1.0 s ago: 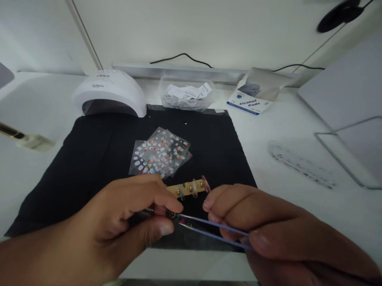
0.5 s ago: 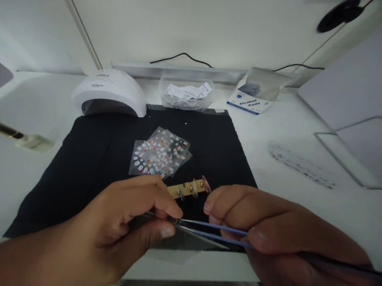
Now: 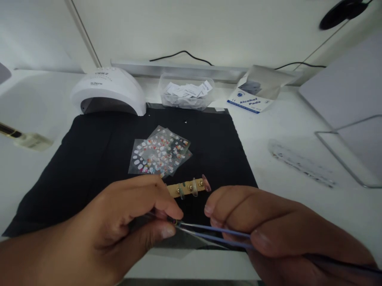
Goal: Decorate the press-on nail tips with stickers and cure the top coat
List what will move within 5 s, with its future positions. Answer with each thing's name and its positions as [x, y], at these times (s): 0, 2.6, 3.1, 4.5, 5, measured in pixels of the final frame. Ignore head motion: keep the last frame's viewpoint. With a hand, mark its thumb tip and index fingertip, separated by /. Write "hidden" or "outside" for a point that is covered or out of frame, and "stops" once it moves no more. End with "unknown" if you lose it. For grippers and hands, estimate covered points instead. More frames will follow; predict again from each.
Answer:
purple tweezers: hidden [244, 264] [242, 251] [241, 253] [238, 246]
clear sticker sheet with pink heart: [188, 234] [185, 232] [185, 231] [184, 244] [182, 240]
left hand: [166, 220]/[182, 226] [167, 213]/[182, 216] [167, 218]/[183, 217] [171, 221]/[179, 232] [173, 222]/[178, 227]

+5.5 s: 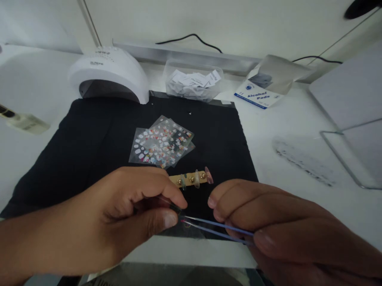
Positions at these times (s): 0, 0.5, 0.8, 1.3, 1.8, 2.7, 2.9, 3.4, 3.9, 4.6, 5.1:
purple tweezers: [251, 238] [272, 226] [271, 217] [264, 208] [258, 211] [254, 199] [252, 197] [245, 193] [267, 202] [277, 225] [270, 207]
clear sticker sheet with pink heart: [188, 230] [187, 232] [186, 232] [184, 234] [182, 235] [182, 234] [182, 235] [182, 236] [184, 231] [184, 232] [185, 235]
left hand: [175, 215]/[180, 217] [176, 216]/[184, 224] [179, 216]/[188, 224] [180, 218]/[187, 226] [177, 218]/[185, 225] [179, 216]/[186, 225] [179, 216]/[185, 226] [180, 219]/[185, 229] [182, 213]/[187, 219] [179, 214]/[187, 217] [179, 220]/[188, 224]
right hand: [275, 265]/[252, 250] [282, 246]/[240, 234] [273, 229]/[236, 227] [271, 227]/[230, 220] [267, 231]/[224, 224] [260, 207]/[229, 218] [262, 209]/[233, 221] [258, 199]/[235, 219] [274, 214]/[236, 217] [269, 238]/[237, 232] [271, 223]/[244, 230]

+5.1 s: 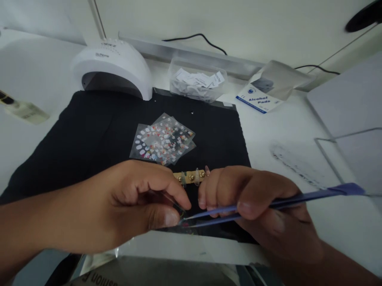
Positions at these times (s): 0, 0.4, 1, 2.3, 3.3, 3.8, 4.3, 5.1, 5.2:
purple tweezers: [275, 203] [267, 196] [267, 196] [242, 189] [220, 191] [239, 191] [226, 187] stops
clear sticker sheet with pink heart: [188, 229] [189, 226] [192, 224] [185, 242] [181, 251] [180, 237] [185, 235] [185, 241] [184, 241]
left hand: [181, 214]/[189, 219] [182, 212]/[192, 208] [180, 215]/[197, 203] [183, 232]/[188, 234] [184, 245]/[185, 242] [182, 242]/[190, 228] [179, 247]/[193, 232] [162, 218]/[173, 242] [163, 219]/[173, 246]
right hand: [274, 218]/[249, 224] [272, 203]/[255, 210] [272, 194]/[266, 202] [252, 187]/[235, 207] [223, 185]/[214, 202] [246, 193]/[226, 208] [238, 179]/[225, 193] [235, 176]/[225, 191] [234, 173]/[224, 190]

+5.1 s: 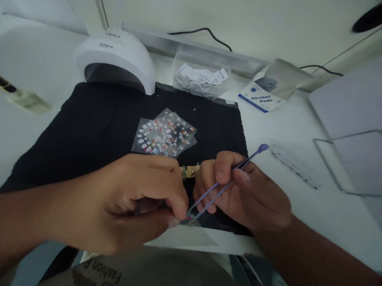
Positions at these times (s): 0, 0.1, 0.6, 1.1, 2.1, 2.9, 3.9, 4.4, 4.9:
purple tweezers: [228, 179] [226, 178] [220, 183] [226, 181] hidden [305, 197] [291, 192] [286, 190] [291, 195]
clear sticker sheet with pink heart: [188, 228] [187, 228] [188, 229] [187, 227] [193, 212] [198, 208] [195, 206] stops
left hand: [166, 207]/[177, 229] [166, 209]/[176, 233] [167, 212]/[180, 236] [166, 207]/[178, 235] [172, 199]/[195, 193] [172, 194]/[195, 192] [171, 189]/[197, 188] [170, 189]/[202, 186] [169, 191]/[196, 190]
right hand: [238, 169]/[227, 183] [237, 167]/[227, 183] [231, 165]/[224, 181] [233, 165]/[225, 182] unknown

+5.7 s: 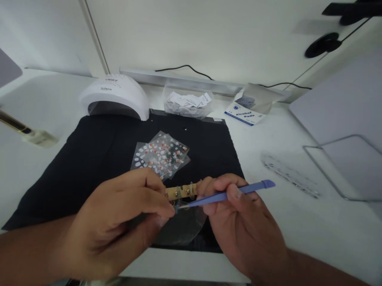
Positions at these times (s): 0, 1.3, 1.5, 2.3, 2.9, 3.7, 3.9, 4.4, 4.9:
purple tweezers: [227, 195] [252, 211] [249, 208] [240, 201] [248, 210] [291, 187] [233, 158] [214, 167] [218, 167]
clear sticker sheet with pink heart: [178, 224] [179, 227] [179, 227] [180, 224] [179, 224] [176, 232] [174, 241] [167, 261] [179, 245]
left hand: [156, 211]/[178, 221] [159, 209]/[175, 216] [158, 211]/[175, 217] [160, 207]/[174, 219] [164, 213]/[180, 218] [160, 217]/[172, 231] [156, 221]/[165, 239] [152, 236]/[158, 265] [170, 227]/[176, 242]
right hand: [230, 178]/[218, 187] [254, 198]/[232, 205] [246, 192]/[229, 203] [238, 185]/[225, 192] [240, 193]/[227, 205] [248, 156]/[233, 150] [228, 155]/[212, 148] [223, 162]/[206, 160] [190, 234]/[188, 245]

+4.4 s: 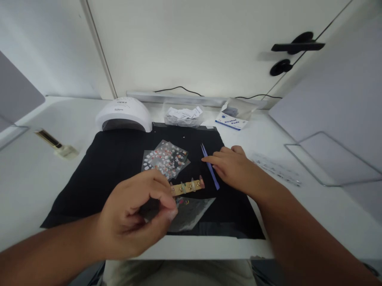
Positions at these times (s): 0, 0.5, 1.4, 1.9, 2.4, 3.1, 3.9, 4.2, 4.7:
clear sticker sheet with pink heart: [181, 214] [188, 214] [189, 219] [188, 209] [195, 205] [192, 208] [197, 221] [197, 219] [190, 210]
left hand: [170, 205]/[177, 212] [181, 204]/[186, 209] [183, 210]/[186, 214] [185, 213]/[192, 202] [188, 214]/[185, 224] [189, 220]/[184, 235] [191, 214]/[182, 223] [190, 212]/[180, 220] [176, 192]/[173, 200]
right hand: [217, 162]/[203, 161] [195, 210]/[194, 213] [197, 202]/[192, 210] [204, 207]/[194, 214] [204, 206]/[194, 218] [202, 201]/[199, 230] [204, 204]/[209, 218] [207, 208]/[211, 209] [206, 211]/[213, 206]

